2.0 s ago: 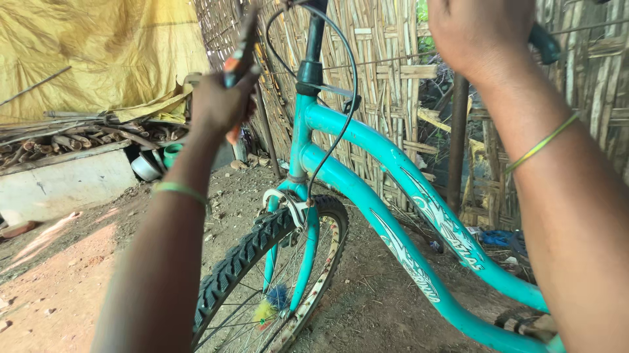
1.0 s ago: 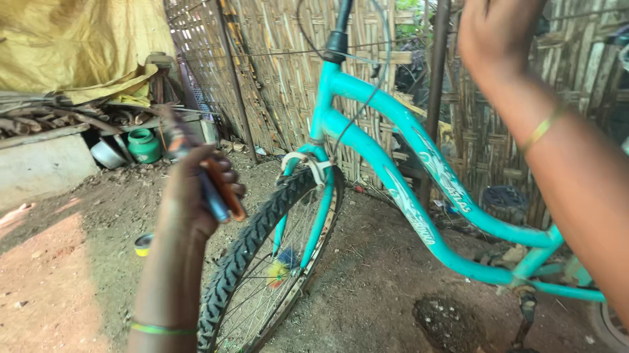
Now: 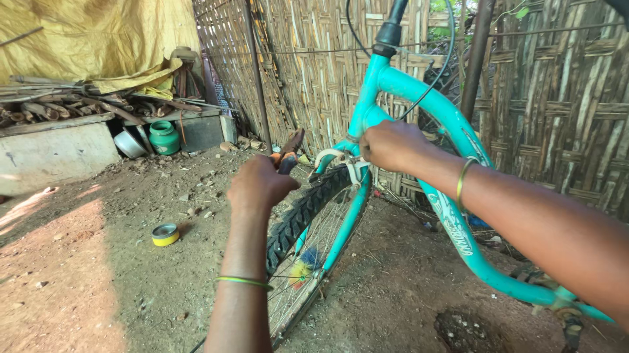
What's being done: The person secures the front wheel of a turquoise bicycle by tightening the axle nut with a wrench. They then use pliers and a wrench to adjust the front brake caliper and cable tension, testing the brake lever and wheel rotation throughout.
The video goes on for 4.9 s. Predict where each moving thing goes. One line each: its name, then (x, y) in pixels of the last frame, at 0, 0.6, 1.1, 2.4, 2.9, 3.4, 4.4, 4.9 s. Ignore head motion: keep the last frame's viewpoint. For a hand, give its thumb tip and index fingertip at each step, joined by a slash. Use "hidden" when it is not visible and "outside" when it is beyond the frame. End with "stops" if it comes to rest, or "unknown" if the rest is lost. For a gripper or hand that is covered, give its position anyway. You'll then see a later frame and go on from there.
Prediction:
orange and blue pliers: (287, 156) (313, 176) (315, 181) (313, 181) (313, 180) (310, 181) (248, 148) (212, 158)
turquoise bicycle: (405, 120) (409, 154) (411, 137) (423, 176) (415, 157) (410, 154) (413, 151) (413, 150)
left hand: (298, 187)/(282, 172) (315, 202)/(295, 191) (318, 206)/(299, 198) (319, 206)/(305, 200) (319, 206)/(300, 201) (316, 205)/(299, 201) (242, 124)/(259, 138) (209, 134)/(212, 141)
right hand: (368, 160)/(368, 158) (358, 154)/(372, 140) (368, 158)/(365, 152) (361, 149)/(369, 141) (355, 150)/(363, 144) (353, 146)/(360, 144) (357, 158)/(357, 157) (364, 156)/(365, 157)

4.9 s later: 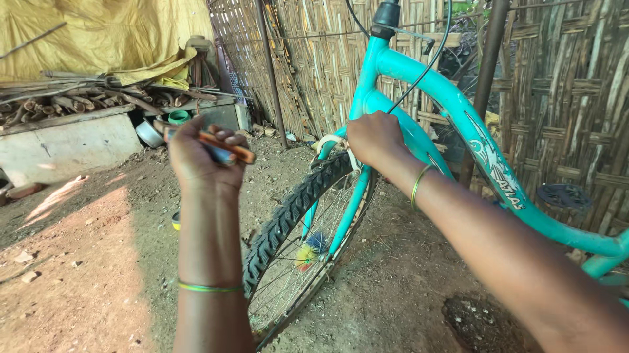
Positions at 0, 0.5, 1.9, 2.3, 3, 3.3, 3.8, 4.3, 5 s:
orange and blue pliers: (206, 143) (205, 153) (211, 155) (239, 143) (290, 159) (292, 156) (306, 151) (302, 150) (311, 151)
silver wrench: hidden hidden (354, 148) (356, 146) (352, 143) (356, 141) (375, 213) (414, 154) (388, 155)
turquoise bicycle: (413, 132) (414, 130) (415, 131) (409, 126) (410, 120) (411, 117) (423, 125) (411, 125) (417, 131)
left hand: (203, 119)/(206, 127) (192, 129)/(195, 131) (201, 132)/(200, 135) (246, 120)/(242, 131) (305, 160)/(299, 175) (310, 162)/(299, 177) (322, 166)/(303, 169) (316, 166)/(289, 163) (322, 172)/(295, 163)
right hand: (362, 140)/(364, 140) (370, 141)/(372, 144) (361, 148)/(373, 152) (363, 147)/(375, 152) (370, 153)/(370, 162) (368, 151)/(366, 160) (375, 222)/(376, 231) (416, 150)/(410, 153) (393, 180)/(391, 160)

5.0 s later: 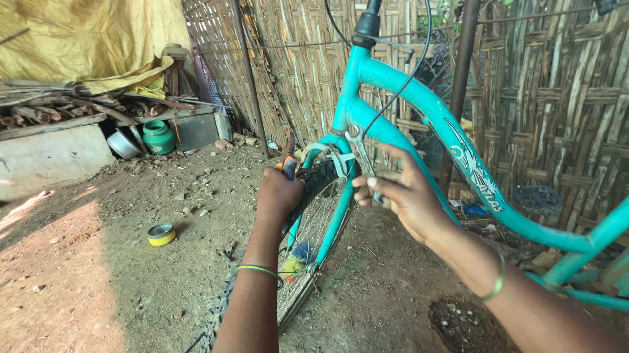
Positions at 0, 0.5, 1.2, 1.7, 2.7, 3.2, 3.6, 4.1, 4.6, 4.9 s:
silver wrench: (365, 164) (350, 155) hidden hidden (348, 131) (340, 154) (330, 148) stops
turquoise bicycle: (391, 137) (382, 130) (387, 133) (389, 144) (378, 120) (368, 119) (370, 124) (383, 146) (386, 144) (379, 143)
right hand: (372, 188)/(368, 168) (361, 157)/(350, 151) (343, 150)/(341, 146) (331, 190)/(335, 154) (355, 122)/(338, 124) (371, 153)/(349, 146) (348, 141)/(349, 143) (339, 132)/(329, 137) (339, 136)/(340, 136) (337, 142)/(329, 141)

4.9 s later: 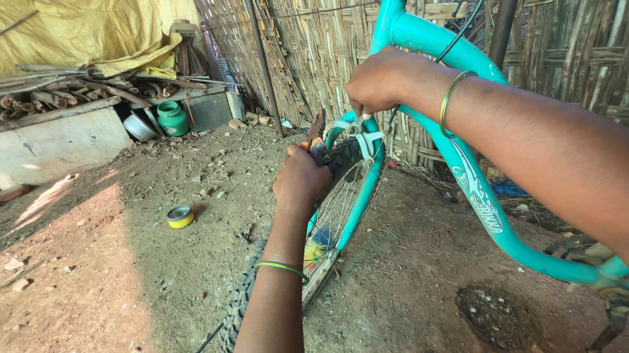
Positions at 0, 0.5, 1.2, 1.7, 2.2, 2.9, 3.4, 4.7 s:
silver wrench: (360, 123) (355, 123) (358, 143) (360, 158) (416, 133) (397, 163) (385, 157) (426, 179)
turquoise bicycle: (423, 118) (418, 116) (429, 111) (439, 113) (427, 103) (429, 113) (426, 106) (431, 112)
left hand: (325, 168)/(296, 154) (324, 169)/(299, 152) (330, 167)/(300, 154) (339, 167)/(306, 156) (327, 168)/(301, 154) stops
right hand: (372, 116)/(362, 115) (366, 116)/(356, 116) (364, 128)/(367, 130) (381, 170)/(381, 168) (415, 142)/(408, 143) (414, 168)/(398, 157) (399, 154)/(388, 152) (408, 182)/(395, 171)

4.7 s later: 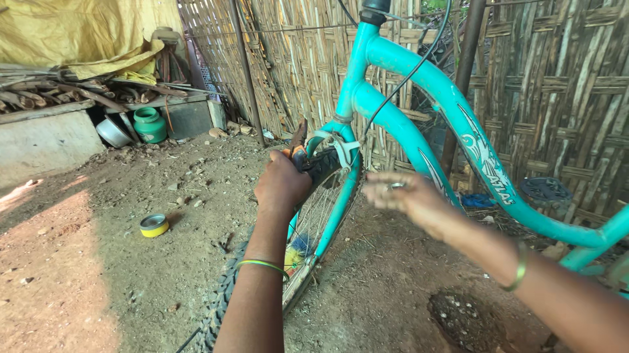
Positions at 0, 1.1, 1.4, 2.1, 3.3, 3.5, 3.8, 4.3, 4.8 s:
silver wrench: (393, 185) (361, 167) (355, 169) (358, 172) stops
left hand: (305, 173)/(278, 160) (310, 175)/(278, 160) (308, 175)/(278, 159) (310, 175)/(284, 160) (310, 174)/(282, 160) (312, 176)/(284, 161) (313, 177)/(286, 163) (321, 170)/(289, 157) (320, 173)/(288, 160)
right hand: (377, 188)/(366, 178) (372, 165)/(365, 165) (369, 168)/(367, 169) (371, 172)/(378, 168) (360, 173)/(378, 169) (369, 174)/(389, 174) (358, 179)/(386, 175) (364, 182)/(383, 172) (359, 182)/(380, 173)

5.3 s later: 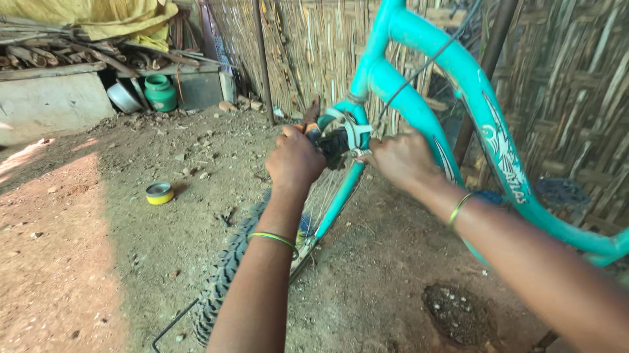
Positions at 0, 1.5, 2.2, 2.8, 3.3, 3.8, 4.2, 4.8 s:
silver wrench: (363, 153) (364, 157) (367, 162) (362, 160) (356, 196) (350, 229) (363, 188) (345, 180)
turquoise bicycle: (413, 106) (411, 107) (424, 113) (418, 110) stops
left hand: (314, 146)/(289, 135) (316, 151)/(292, 137) (326, 150)/(299, 139) (323, 156)/(294, 139) (321, 155)/(295, 140) stops
right hand: (365, 163)/(384, 154) (383, 153)/(387, 152) (387, 166)/(396, 175) (382, 163)/(388, 166) (378, 163)/(382, 163) (378, 241)/(375, 242) (360, 196)/(357, 203) (339, 187)/(329, 192)

